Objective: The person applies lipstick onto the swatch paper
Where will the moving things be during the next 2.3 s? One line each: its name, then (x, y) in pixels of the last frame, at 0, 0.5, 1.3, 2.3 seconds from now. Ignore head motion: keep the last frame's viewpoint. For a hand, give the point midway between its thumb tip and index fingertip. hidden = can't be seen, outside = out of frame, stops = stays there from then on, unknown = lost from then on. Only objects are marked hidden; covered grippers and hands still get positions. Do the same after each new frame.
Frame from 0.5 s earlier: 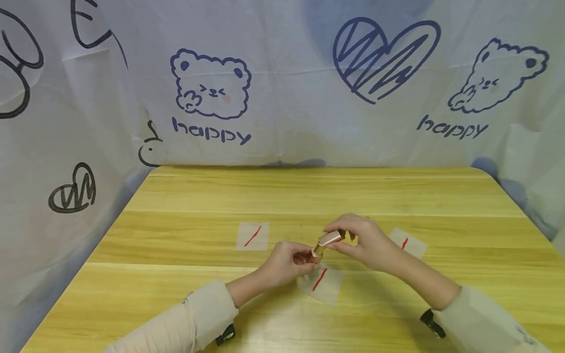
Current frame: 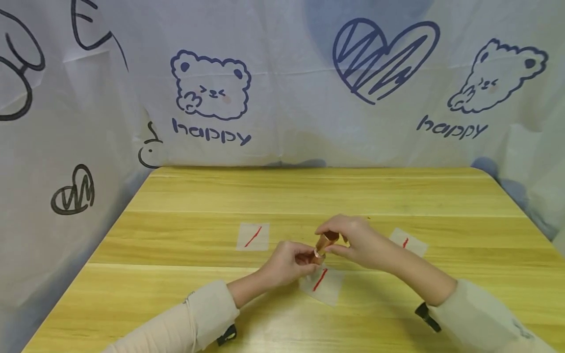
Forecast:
rose-gold lipstick tube: (316, 257) (315, 256) (313, 242) (315, 223)
rose-gold lipstick cap: (328, 240) (325, 241) (325, 230) (324, 214)
left hand: (315, 259) (318, 256) (318, 241) (318, 223)
right hand: (316, 239) (314, 238) (317, 226) (314, 210)

